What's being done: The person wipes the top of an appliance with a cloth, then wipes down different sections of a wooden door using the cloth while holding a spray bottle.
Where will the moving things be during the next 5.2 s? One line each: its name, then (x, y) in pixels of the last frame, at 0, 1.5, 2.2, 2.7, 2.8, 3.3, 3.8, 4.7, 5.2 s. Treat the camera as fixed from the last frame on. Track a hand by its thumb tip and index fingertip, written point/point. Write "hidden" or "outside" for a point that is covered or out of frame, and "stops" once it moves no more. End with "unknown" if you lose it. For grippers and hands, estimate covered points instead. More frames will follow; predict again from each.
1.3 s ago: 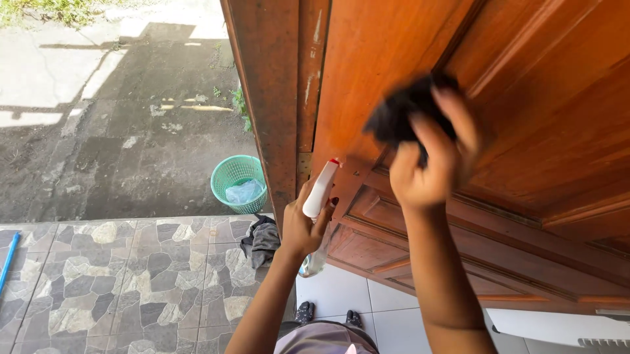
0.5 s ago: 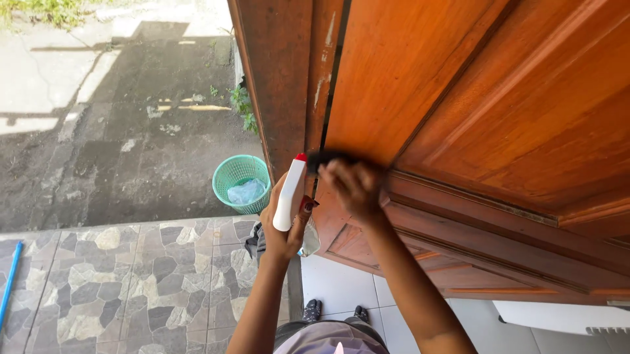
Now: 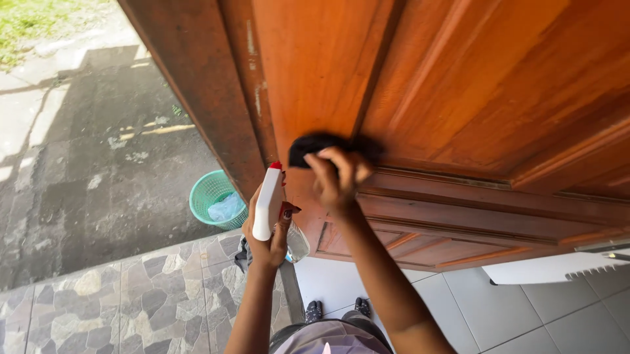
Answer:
clear spray bottle with white and red trigger head: (280, 218) (441, 221) (521, 241) (629, 267) outside outside outside outside outside
black cleaning cloth: (320, 149) (577, 202) outside outside outside outside outside outside outside
left hand: (288, 207)/(271, 180) (455, 217)/(445, 184) (532, 240)/(520, 206) outside outside outside outside outside outside
right hand: (319, 172)/(313, 162) (565, 204)/(569, 204) outside outside outside outside outside outside outside

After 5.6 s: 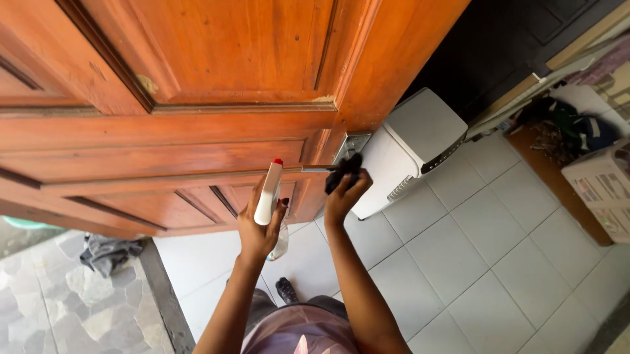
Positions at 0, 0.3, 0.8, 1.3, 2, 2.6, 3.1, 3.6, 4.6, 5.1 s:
clear spray bottle with white and red trigger head: (273, 211) (271, 215) (204, 227) (117, 214) (124, 177) (146, 186) (206, 190) (217, 194) (179, 204) (141, 205)
black cleaning cloth: (344, 172) (307, 204) (263, 190) (168, 132) (222, 100) (282, 117) (328, 139) (290, 139) (202, 144) (177, 122)
left hand: (283, 202)/(269, 176) (281, 197)/(269, 177) (214, 209)/(205, 194) (129, 207)/(98, 190) (116, 156)/(114, 142) (144, 172)/(140, 163) (210, 179)/(204, 164) (225, 180)/(213, 166) (179, 190)/(161, 173) (138, 191)/(117, 174)
right hand: (345, 175)/(354, 167) (316, 203)/(322, 190) (269, 191)/(279, 180) (178, 141)/(171, 136) (219, 105)/(214, 100) (276, 125)/(276, 117) (320, 147)/(325, 140) (286, 150)/(284, 146) (215, 155)/(205, 153) (187, 137)/(173, 133)

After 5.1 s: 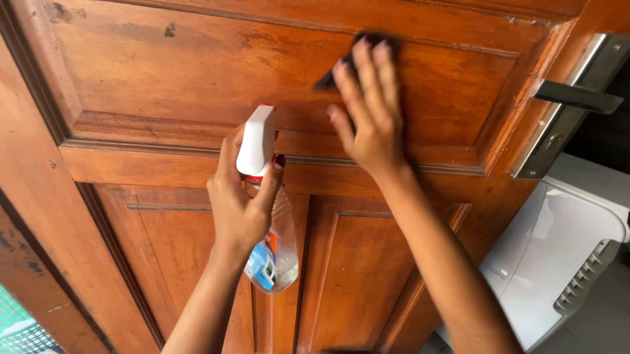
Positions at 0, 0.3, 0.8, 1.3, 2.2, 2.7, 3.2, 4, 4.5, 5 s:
clear spray bottle with white and red trigger head: (266, 202) (253, 202) (171, 210) (95, 219) (38, 244) (56, 252) (71, 245) (200, 232) (296, 223) (414, 251)
black cleaning cloth: (360, 57) (441, 76) (295, 68) (91, 43) (68, 145) (67, 148) (92, 123) (265, 163) (471, 103) (510, 234)
left hand: (276, 161)/(255, 122) (267, 157)/(248, 122) (173, 164)/(160, 139) (95, 169)/(72, 142) (28, 194)/(4, 172) (48, 202)/(26, 180) (62, 203)/(59, 185) (203, 196)/(191, 171) (311, 186)/(299, 168) (439, 232)/(422, 208)
right hand: (354, 103)/(347, 79) (416, 94)/(411, 67) (294, 85)/(292, 97) (111, 72)/(88, 56) (94, 156)/(77, 152) (95, 159)/(77, 154) (123, 138)/(97, 132) (278, 179)/(269, 168) (432, 126)/(462, 102) (497, 244)/(501, 233)

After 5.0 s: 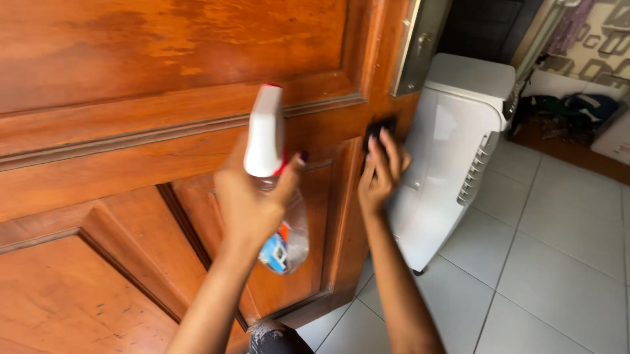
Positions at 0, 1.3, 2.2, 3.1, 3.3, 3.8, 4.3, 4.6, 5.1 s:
clear spray bottle with white and red trigger head: (277, 187) (278, 240) (139, 288) (218, 251) (231, 253) (173, 289) (175, 293) (206, 285) (184, 304)
black cleaning cloth: (380, 134) (369, 122) (111, 176) (298, 182) (314, 174) (279, 165) (187, 191) (329, 160) (232, 184)
left hand: (298, 158)/(275, 135) (289, 228)/(265, 193) (155, 268)/(123, 238) (232, 234)/(206, 202) (238, 234)/(223, 214) (184, 272)/(169, 255) (187, 275)/(175, 263) (215, 267)/(195, 244) (194, 292)/(167, 264)
right hand: (371, 147)/(372, 134) (349, 135)/(357, 115) (138, 195)/(120, 192) (289, 194)/(282, 185) (306, 185)/(304, 173) (280, 184)/(266, 177) (206, 207)/(190, 206) (318, 177)/(318, 167) (231, 210)/(226, 208)

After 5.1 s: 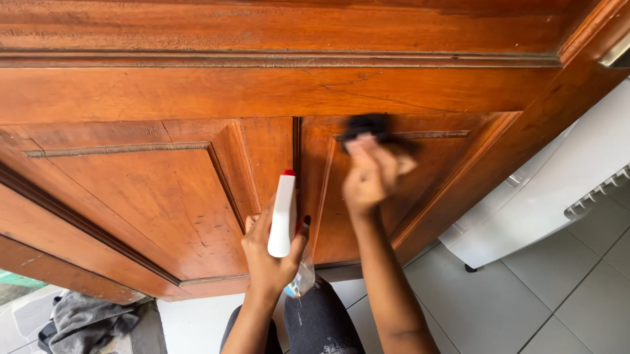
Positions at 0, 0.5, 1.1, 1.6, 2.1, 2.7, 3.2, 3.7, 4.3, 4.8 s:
clear spray bottle with white and red trigger head: (291, 238) (287, 245) (302, 240) (208, 233) (24, 199) outside outside outside outside outside
black cleaning cloth: (368, 130) (381, 131) (405, 129) (387, 83) (204, 56) (6, 74) outside outside outside outside
left hand: (301, 229)/(285, 192) (301, 231)/(285, 196) (318, 228)/(300, 190) (227, 211)/(199, 173) (32, 151)/(11, 128) outside outside outside outside outside
right hand: (355, 158)/(353, 154) (363, 157)/(363, 156) (391, 152)/(388, 152) (363, 118)/(365, 107) (204, 73)/(186, 70) (18, 112)/outside unknown

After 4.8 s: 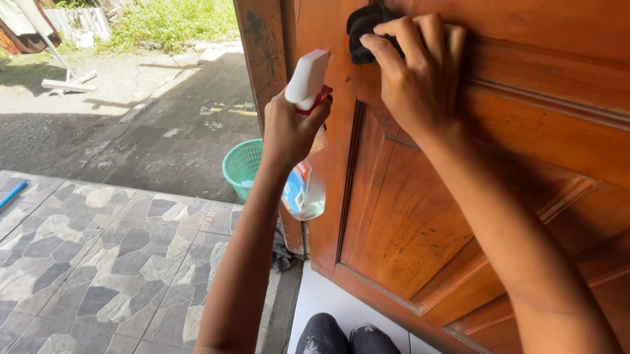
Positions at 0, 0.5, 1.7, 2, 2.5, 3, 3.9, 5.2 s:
clear spray bottle with white and red trigger head: (306, 141) (276, 170) (299, 182) (337, 179) (305, 194) (281, 228) (347, 241) (386, 246)
black cleaning cloth: (369, 31) (306, 156) (621, 155) (352, 99) (356, 80) (301, 106) (402, 198) (445, 196)
left hand: (324, 104)/(322, 93) (284, 137)/(273, 126) (314, 154)/(303, 134) (345, 149)/(340, 130) (313, 162)/(303, 147) (287, 203)/(279, 197) (358, 216)/(347, 205) (404, 218)/(390, 197)
right hand: (381, 44)/(368, 37) (313, 158)/(314, 155) (563, 165)/(569, 154) (353, 124)/(353, 114) (356, 110)/(352, 103) (307, 131)/(304, 123) (402, 203)/(397, 198) (439, 207)/(433, 203)

